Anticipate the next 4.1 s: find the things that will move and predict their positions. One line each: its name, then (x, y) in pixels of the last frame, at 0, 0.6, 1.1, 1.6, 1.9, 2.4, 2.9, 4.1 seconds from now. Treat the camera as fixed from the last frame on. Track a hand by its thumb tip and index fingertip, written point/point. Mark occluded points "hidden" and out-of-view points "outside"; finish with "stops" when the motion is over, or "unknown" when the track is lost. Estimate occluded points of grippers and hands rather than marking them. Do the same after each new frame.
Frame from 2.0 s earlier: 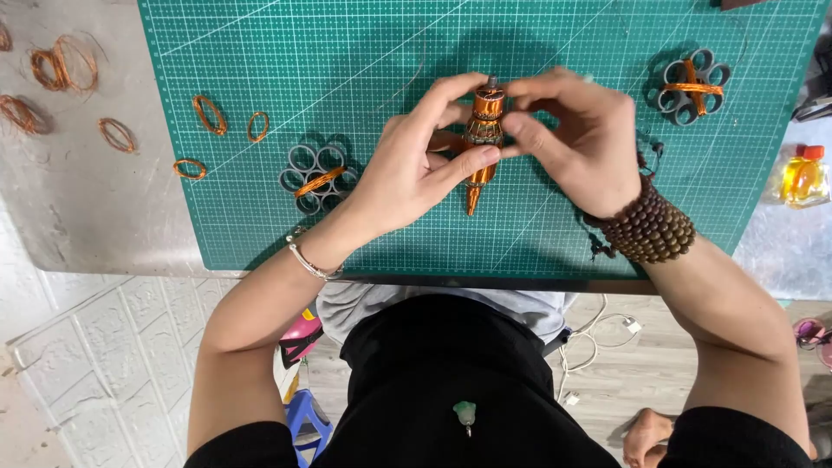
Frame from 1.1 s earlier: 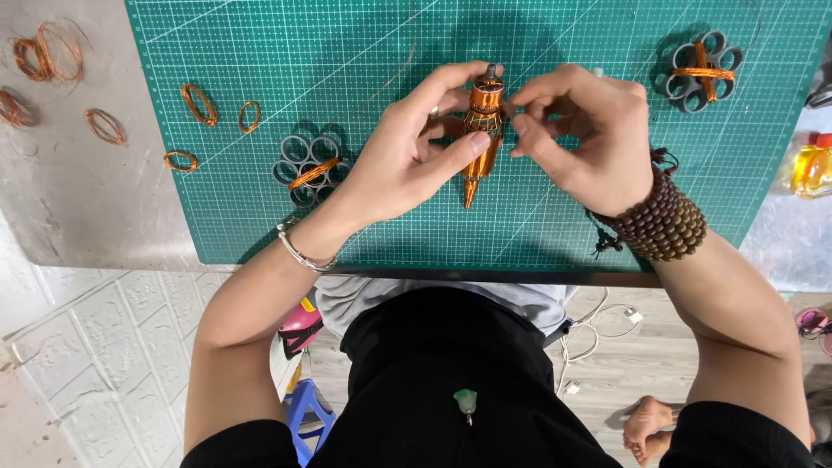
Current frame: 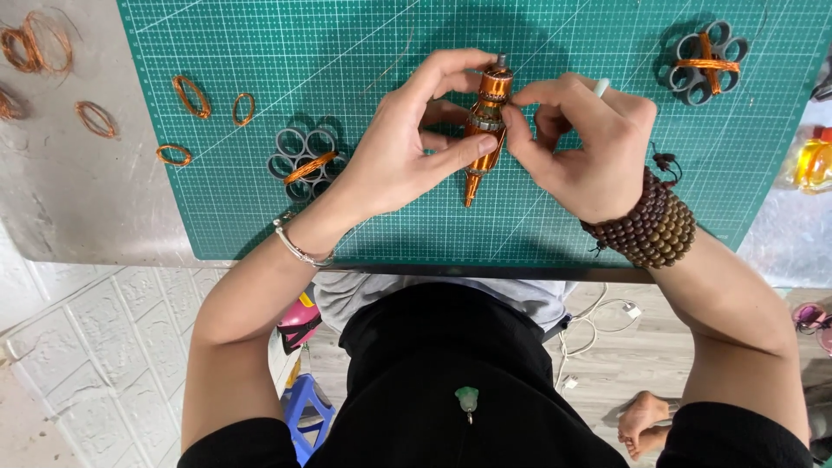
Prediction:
left hand: (495, 143)/(493, 65) (488, 119)/(491, 71) (474, 116)/(495, 73) (480, 118)/(495, 73) (492, 130)/(494, 80) (484, 122)/(497, 75) (486, 129)/(502, 83) (488, 131)/(499, 84)
right hand: (506, 105)/(518, 110) (521, 114)/(525, 115) (522, 120)/(518, 115) (508, 116)/(523, 111) (524, 118)/(539, 124) (521, 123)/(521, 115) (506, 146)/(513, 128) (499, 133)/(513, 125)

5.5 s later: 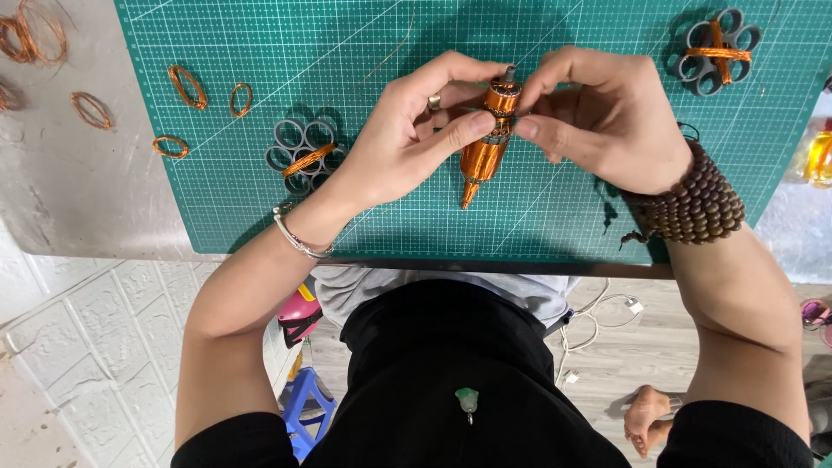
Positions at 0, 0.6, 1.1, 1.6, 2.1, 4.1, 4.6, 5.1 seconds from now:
copper wire-wrapped tapered cylinder: (490, 135) (491, 140) (489, 135) (512, 106) (509, 93) (516, 93) stops
left hand: (490, 120)/(505, 79) (489, 125)/(507, 78) (486, 121)/(500, 61) (485, 127)/(490, 88) (484, 121)/(479, 94) (474, 113)/(481, 86) (481, 114)/(485, 93) (472, 107)/(483, 92)
right hand: (517, 126)/(521, 113) (511, 123)/(524, 118) (517, 133)/(526, 126) (513, 115)/(526, 81) (509, 104)/(521, 66) unknown

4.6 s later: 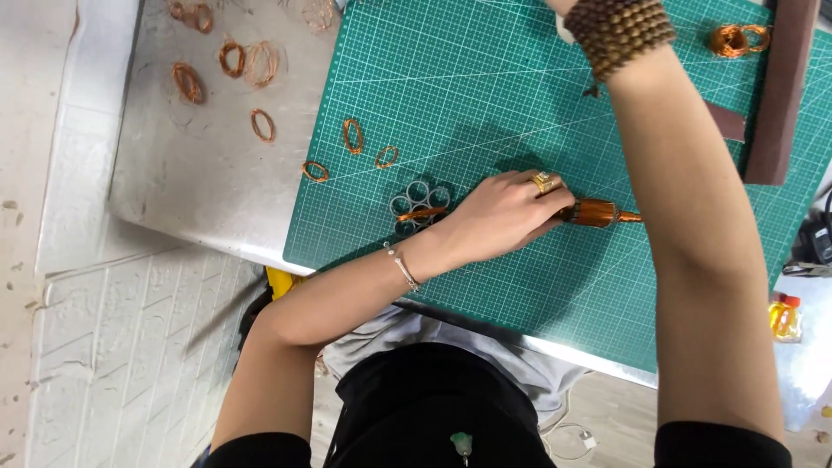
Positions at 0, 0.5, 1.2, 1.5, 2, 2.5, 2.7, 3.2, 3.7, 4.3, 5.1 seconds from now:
copper wire-wrapped tapered cylinder: (589, 212) (589, 212) (571, 217) hidden hidden hidden hidden (602, 196) (586, 215) (594, 207) (601, 204)
small copper wire coil: (315, 172) (315, 172) (315, 172) (315, 172) (315, 172) (315, 172) (315, 172) (452, 186) (617, 204) (592, 222) (595, 226)
small copper wire coil: (387, 157) (387, 157) (387, 157) (393, 161) (368, 186) (371, 149) (375, 150) (384, 150) (393, 151) stops
left hand: (556, 216)/(565, 204) (548, 210)/(561, 202) (552, 208)/(558, 208) (551, 213)/(563, 203) (555, 211)/(547, 214) (559, 211)/(531, 232) (563, 209)/(527, 227) (557, 216)/(550, 203) (549, 223)/(561, 208) (555, 216)/(568, 202) (561, 220)/(565, 219)

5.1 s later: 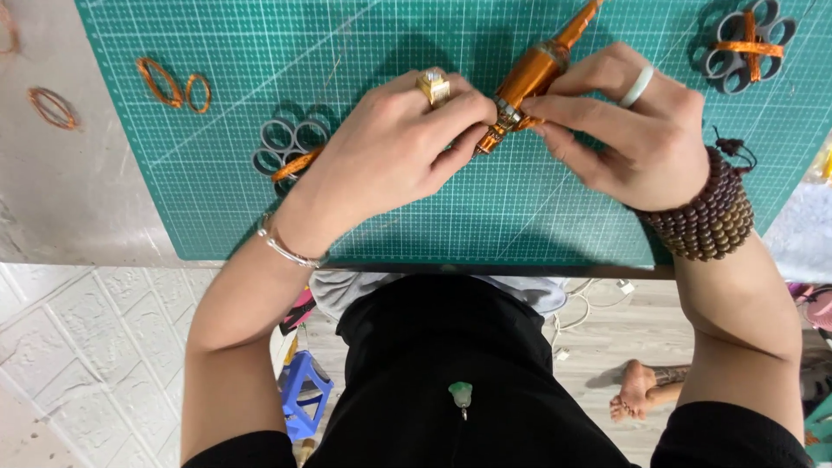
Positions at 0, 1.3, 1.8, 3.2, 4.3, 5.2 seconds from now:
copper wire-wrapped tapered cylinder: (530, 81) (526, 82) (524, 86) (515, 88) (523, 89) (527, 89)
small copper wire coil: (524, 121) (534, 121) (539, 129) (535, 132) (531, 137) (529, 137)
left hand: (478, 123)/(479, 122) (498, 136)/(492, 133) (499, 135)/(491, 134) (514, 145)/(498, 141) (507, 141)/(496, 140) (504, 132)/(496, 135)
right hand: (537, 126)/(529, 107) (536, 120)/(537, 98) (532, 133)/(556, 132) (537, 124)/(562, 147) (535, 130)/(571, 159) (537, 130)/(574, 157)

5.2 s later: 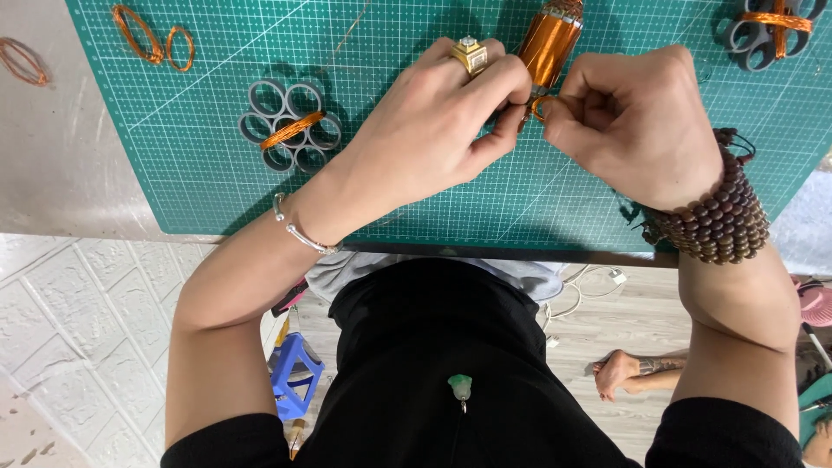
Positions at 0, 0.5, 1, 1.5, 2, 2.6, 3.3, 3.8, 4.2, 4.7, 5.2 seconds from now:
copper wire-wrapped tapered cylinder: (546, 52) (550, 51) (552, 49) (555, 49) stops
small copper wire coil: (543, 108) (545, 107) (543, 107) (544, 106) (546, 105) (542, 105) (561, 107) (553, 110) (554, 109) (564, 96) (557, 105)
left hand: (517, 101)/(509, 104) (514, 105)/(510, 106) (520, 103)/(513, 106) (522, 98)/(514, 101) (529, 90)/(524, 88) (525, 92)/(524, 88) (524, 101)/(527, 104) (526, 103)/(520, 103) (518, 96)/(516, 85) (524, 92)/(526, 99) (523, 93)/(525, 100)
right hand: (551, 102)/(590, 132) (551, 100)/(588, 133) (550, 98)/(589, 131) (547, 98)/(591, 130) (555, 95)/(597, 130) (556, 101)/(595, 130) (565, 103)/(611, 131) (559, 103)/(608, 133) (560, 106)/(606, 134) (564, 93)/(597, 115) (563, 95)/(588, 125)

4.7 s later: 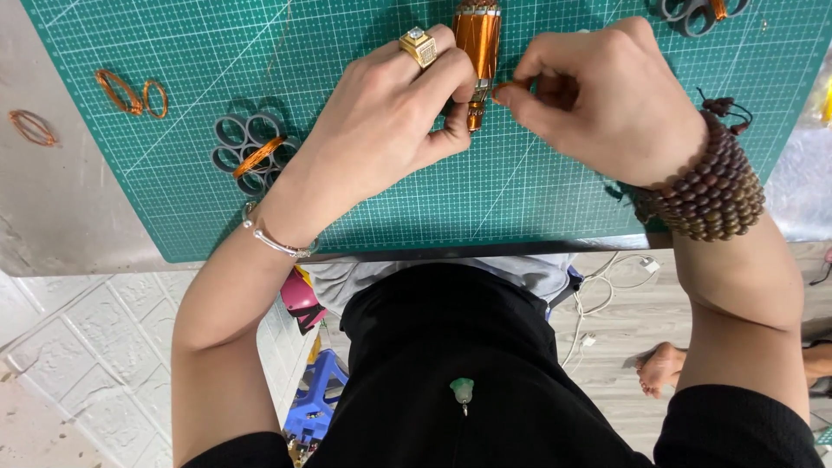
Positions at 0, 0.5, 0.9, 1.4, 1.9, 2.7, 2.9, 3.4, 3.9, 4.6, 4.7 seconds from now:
copper wire-wrapped tapered cylinder: (478, 45) (475, 47) (474, 44) (473, 42) (469, 44) (467, 41) stops
small copper wire coil: (504, 91) (495, 101) (498, 91) (517, 33) stops
left hand: (455, 93)/(450, 100) (455, 94)/(451, 101) (453, 95)/(449, 102) (460, 101)/(457, 100) (461, 105)/(447, 108) (457, 110)/(445, 104) (455, 107)/(446, 101) (451, 99)/(445, 93) (446, 92)/(441, 93) (451, 89)/(443, 79) (451, 85)/(441, 81)
right hand: (500, 89)/(535, 105) (495, 91)/(524, 116) (496, 82)/(519, 98) (572, 9)/outside (499, 286)/(505, 308) outside outside (508, 73)/(508, 69) (480, 77)/(487, 76) (495, 72)/(501, 78) (510, 95)/(518, 86)

